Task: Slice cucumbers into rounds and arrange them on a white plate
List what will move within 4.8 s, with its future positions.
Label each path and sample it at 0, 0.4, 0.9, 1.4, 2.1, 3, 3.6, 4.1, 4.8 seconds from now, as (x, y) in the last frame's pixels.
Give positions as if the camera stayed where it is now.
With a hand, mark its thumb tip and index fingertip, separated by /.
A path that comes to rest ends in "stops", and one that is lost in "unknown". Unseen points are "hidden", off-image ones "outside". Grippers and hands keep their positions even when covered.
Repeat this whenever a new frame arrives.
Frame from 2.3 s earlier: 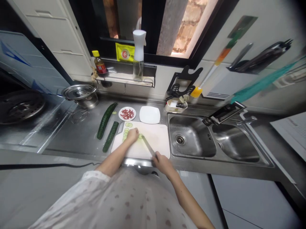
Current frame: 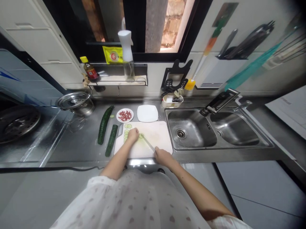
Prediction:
round cucumber slice: (142, 135) (141, 136) (141, 136) (141, 136) (142, 136) (140, 141) (129, 145) stops
left hand: (137, 133)/(138, 133) (137, 133)/(137, 133) (137, 133)/(138, 133) (137, 133)/(138, 133) (139, 136)/(139, 134) (137, 142)/(139, 140) (127, 145)/(127, 145) (124, 145)/(125, 145) (127, 132)/(127, 129)

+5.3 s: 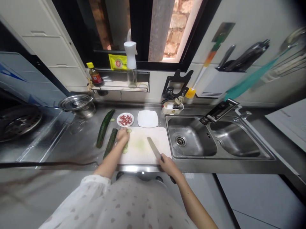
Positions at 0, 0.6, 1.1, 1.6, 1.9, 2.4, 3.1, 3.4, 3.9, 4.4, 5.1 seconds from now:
kitchen knife with black handle: (156, 152) (156, 152) (153, 154) (150, 156) (149, 155) (149, 155) (148, 154) (150, 156) (149, 153) (150, 156) (148, 153)
round cucumber slice: (126, 130) (137, 142) stops
left hand: (127, 132)/(127, 131) (138, 139)/(139, 140) (137, 138)/(137, 137) stops
right hand: (159, 159)/(160, 160) (159, 159)/(160, 160) (157, 161)/(157, 162) (154, 162)/(154, 163) (154, 163)/(154, 163) (153, 162)/(153, 162) (152, 160)/(152, 160) (154, 163)/(154, 163) (152, 160)/(152, 159) (154, 163)/(154, 163) (152, 160)/(152, 159)

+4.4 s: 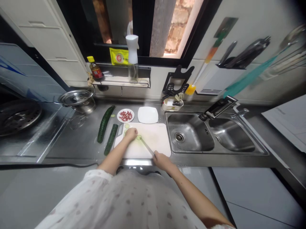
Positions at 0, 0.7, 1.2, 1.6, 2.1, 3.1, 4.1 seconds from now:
kitchen knife with black handle: (150, 150) (149, 148) (150, 150) (149, 149) (149, 149) (156, 150) (155, 146)
round cucumber slice: (139, 137) (139, 137) (139, 138) (139, 137) (139, 137) (140, 138) (131, 147)
left hand: (135, 134)/(136, 133) (136, 135)/(136, 134) (136, 135)/(136, 133) (136, 135)/(136, 133) (136, 134)/(136, 134) (137, 137)/(138, 136) (128, 146)/(129, 145)

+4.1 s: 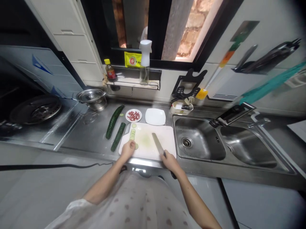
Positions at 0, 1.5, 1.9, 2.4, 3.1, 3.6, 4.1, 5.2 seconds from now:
round cucumber slice: (134, 125) (134, 125) (135, 125) (147, 137) stops
left hand: (133, 145)/(134, 144) (134, 127)/(133, 126) (134, 126)/(133, 125) (145, 137)/(146, 135) stops

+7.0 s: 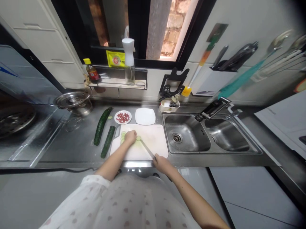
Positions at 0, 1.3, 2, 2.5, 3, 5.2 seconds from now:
kitchen knife with black handle: (151, 153) (155, 149) (163, 141) (161, 141) (161, 141) (162, 143)
square white plate: (145, 116) (145, 116) (145, 116) (145, 116) (145, 116) (142, 127)
round cucumber slice: (139, 138) (119, 152) (123, 146) stops
left hand: (135, 135)/(135, 135) (121, 152)/(120, 152) (119, 149)/(119, 149) (125, 143)/(126, 141) (134, 130)/(133, 127) (131, 133)/(131, 136)
right hand: (155, 160)/(155, 160) (159, 156)/(159, 157) (165, 149)/(167, 146) (158, 148)/(163, 145) (157, 147)/(162, 146) (153, 133)/(155, 133)

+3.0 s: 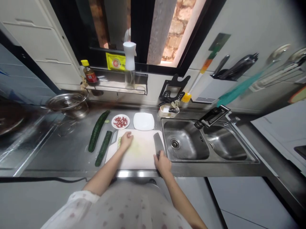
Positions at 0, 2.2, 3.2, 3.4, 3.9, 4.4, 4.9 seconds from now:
square white plate: (143, 122) (140, 134) (139, 145) stops
left hand: (132, 136)/(131, 133) (129, 140)/(129, 143) (127, 155)/(127, 156) (126, 156)/(127, 157) (126, 156)/(127, 157) (127, 156)/(126, 156) (115, 160)/(113, 159)
right hand: (156, 155)/(160, 153) (151, 140)/(153, 140) (150, 153)/(152, 154) (151, 154)/(152, 154) (150, 156)/(152, 155) (151, 155)/(151, 154) (151, 155)/(151, 150)

